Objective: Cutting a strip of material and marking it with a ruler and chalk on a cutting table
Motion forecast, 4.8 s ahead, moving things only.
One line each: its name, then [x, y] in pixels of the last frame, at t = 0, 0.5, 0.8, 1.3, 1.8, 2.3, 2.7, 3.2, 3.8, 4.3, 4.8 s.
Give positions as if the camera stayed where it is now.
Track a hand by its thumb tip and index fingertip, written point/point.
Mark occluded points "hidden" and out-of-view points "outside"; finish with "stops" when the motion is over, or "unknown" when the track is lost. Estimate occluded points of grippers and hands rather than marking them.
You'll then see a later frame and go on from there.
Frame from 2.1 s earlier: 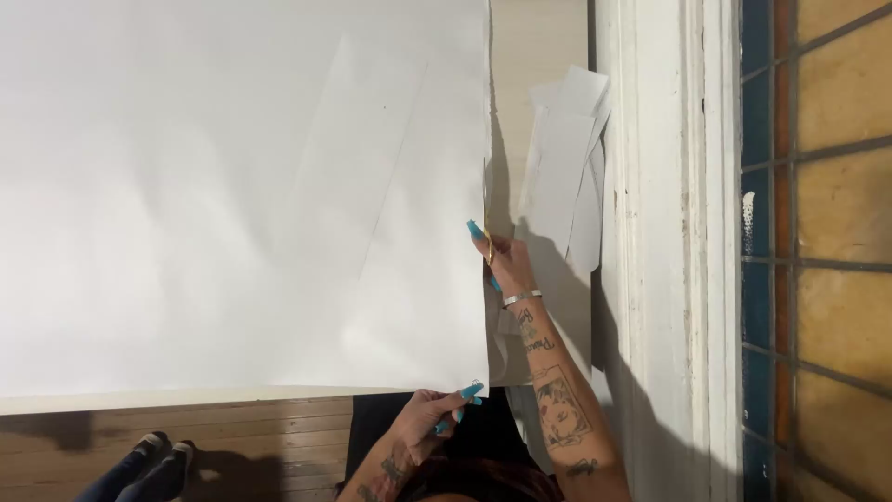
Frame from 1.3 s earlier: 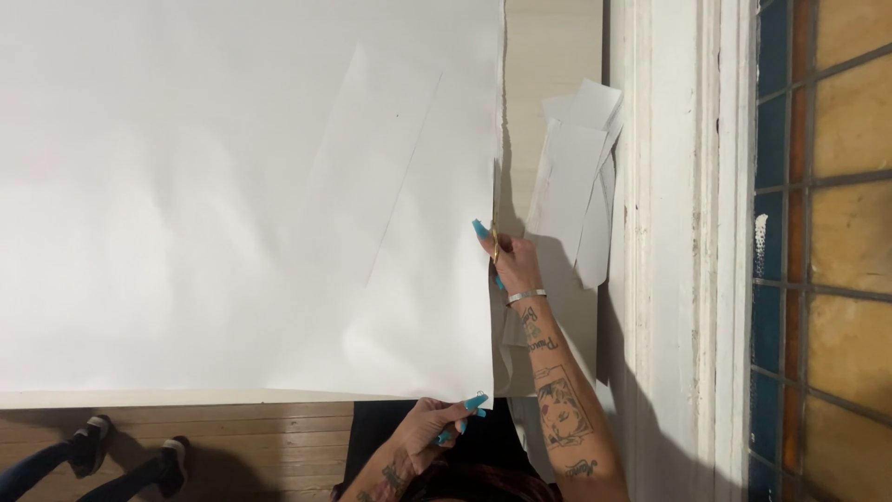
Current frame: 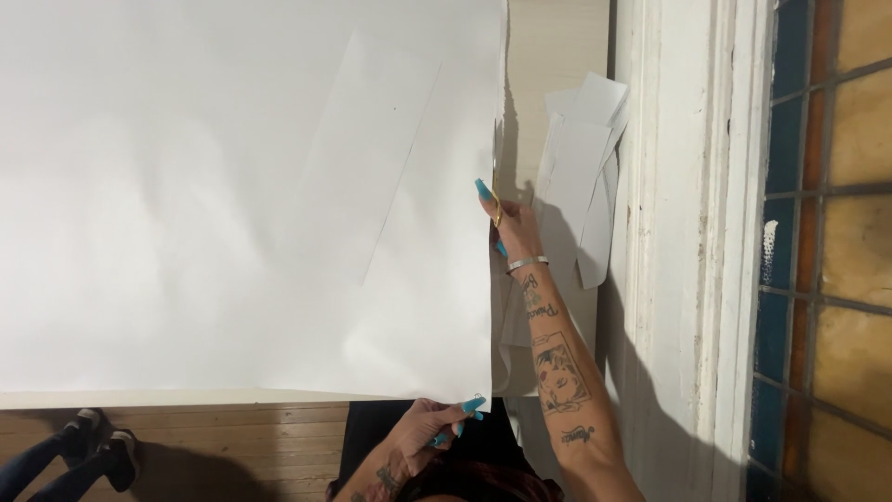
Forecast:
gold-handled scissors: [495, 188] [494, 174] [492, 173] [493, 151] [495, 142] [492, 140] [491, 120] [490, 120] [488, 104] [490, 83] [500, 131]
large white fabric sheet on a roll: [248, 198] [244, 200] [242, 198] [241, 195] [243, 193] [244, 194] [240, 192] [238, 190] [237, 189] [236, 188] [230, 201]
left hand: [471, 402]/[456, 427] [473, 404]/[457, 430] [470, 404]/[455, 428] [470, 405]/[457, 429] [472, 403]/[458, 428] [472, 402]/[459, 426] [470, 405]/[457, 428] [471, 403]/[469, 419] [472, 401]/[466, 421] [469, 406]/[451, 429] [470, 424]/[479, 433]
right hand: [478, 190]/[511, 225] [476, 177]/[512, 212] [474, 177]/[503, 215] [477, 156]/[509, 194] [479, 144]/[527, 137] [472, 143]/[494, 182] [475, 122]/[496, 169] [471, 123]/[489, 164] [467, 107]/[484, 147] [472, 85]/[486, 132] [483, 128]/[537, 125]

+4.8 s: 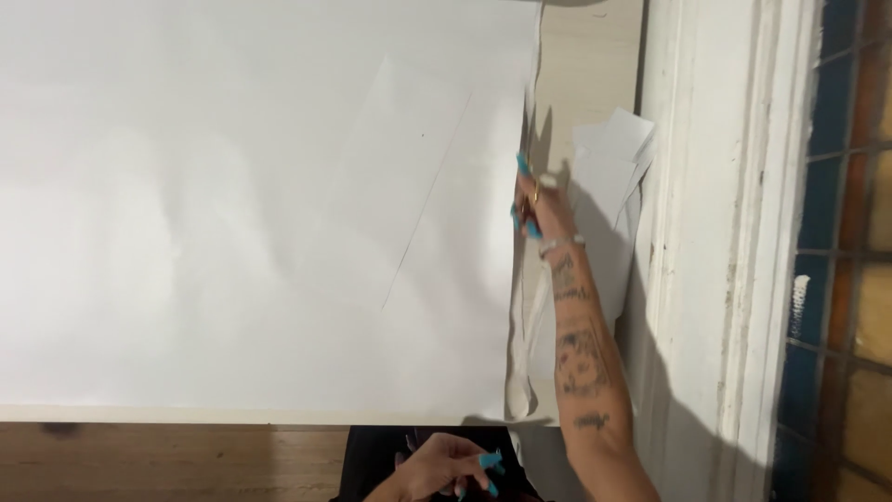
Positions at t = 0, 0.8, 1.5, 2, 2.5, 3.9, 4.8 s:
gold-handled scissors: [534, 165] [565, 401] [636, 470] [543, 461] [499, 487] [527, 306] [514, 146]
long thin white fabric strip: [527, 265] [527, 265] [524, 263] [574, 205] hidden [476, 33] [476, 33]
left hand: [488, 455]/[496, 464] [479, 444]/[500, 406] [536, 375]/[541, 376] [668, 204]/[661, 201] unknown
right hand: [520, 163]/[568, 158] [561, 415]/[556, 449] [624, 479]/outside [522, 478]/outside [474, 490]/outside [517, 345]/[537, 338] [528, 169]/[531, 168]

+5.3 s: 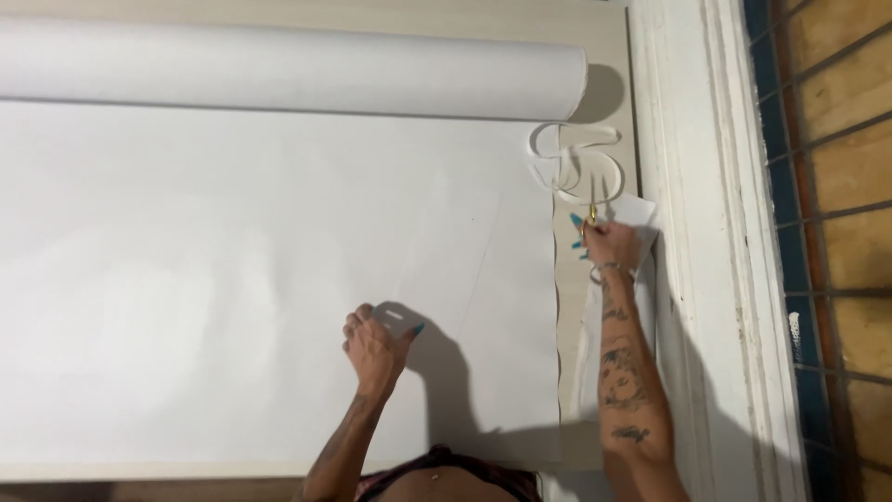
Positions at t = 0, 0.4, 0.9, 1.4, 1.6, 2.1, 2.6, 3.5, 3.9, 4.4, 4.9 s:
gold-handled scissors: [592, 213] [590, 279] [586, 289] stops
white rectangular pattern piece: [446, 262] [445, 287] [481, 340] [481, 370] [494, 377] [487, 370] [527, 356] [529, 370] [533, 378] stops
left hand: [414, 331]/[374, 315] [415, 339]/[389, 323] [466, 405]/[458, 413] [469, 436]/[451, 452] [471, 453]/[459, 455] [457, 403]/[449, 408] [495, 361]/[485, 356] [485, 367]/[471, 363] [490, 455]/[480, 405] [495, 456]/[493, 420] [495, 455]/[499, 427]
right hand: [577, 228]/[583, 240] [583, 304]/[593, 300] [536, 387]/[531, 383] [482, 478]/[471, 436] [474, 432]/[479, 390] [568, 459]/[577, 451] [561, 484]/[565, 476] [596, 478]/[597, 471] [596, 451]/[583, 451] [590, 445]/[582, 451] [586, 449]/[578, 451]

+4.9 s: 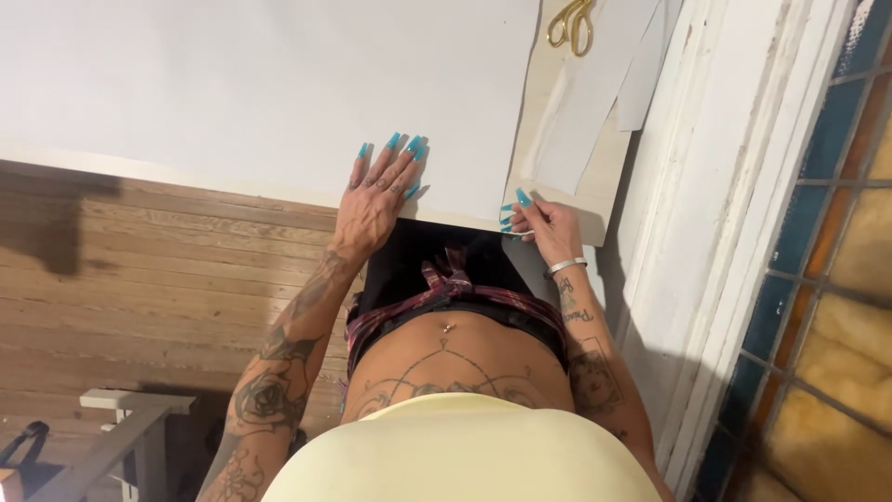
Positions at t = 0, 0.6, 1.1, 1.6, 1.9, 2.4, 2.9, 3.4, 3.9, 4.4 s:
left hand: [414, 189]/[423, 157] [413, 188]/[424, 155] [414, 188]/[425, 160] [409, 189]/[422, 161] [410, 191]/[422, 161] [425, 210]/[420, 161] stops
right hand: [522, 200]/[514, 208] [521, 204]/[524, 198] [489, 234]/[492, 181] stops

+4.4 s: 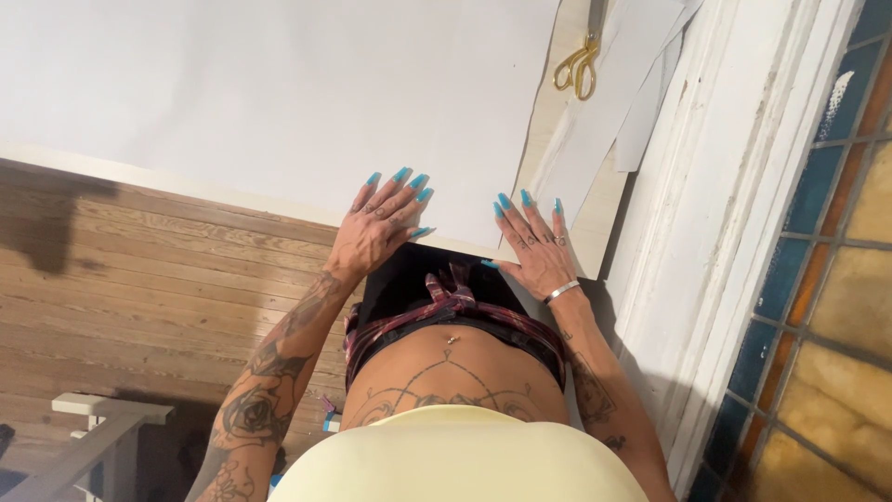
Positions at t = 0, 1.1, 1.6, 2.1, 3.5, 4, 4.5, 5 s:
left hand: [426, 229]/[431, 196] [495, 162]/[498, 119] [492, 165]/[490, 128] [494, 150]/[499, 109] [495, 164]/[494, 118] [468, 221]/[476, 173] [364, 307]/[343, 267] [264, 367]/[223, 356]
right hand: [492, 264]/[495, 213] [489, 264]/[498, 209] [455, 135]/[465, 74] [484, 11]/outside [467, 7]/outside [467, 6]/outside [447, 29]/outside [328, 243]/[295, 199]

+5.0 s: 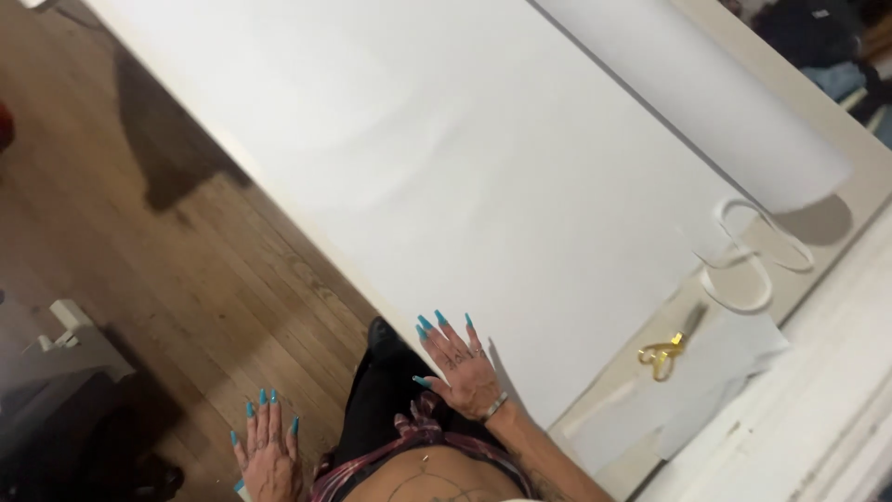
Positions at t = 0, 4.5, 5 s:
right hand: [423, 377]/[422, 332] outside/[9, 17] outside

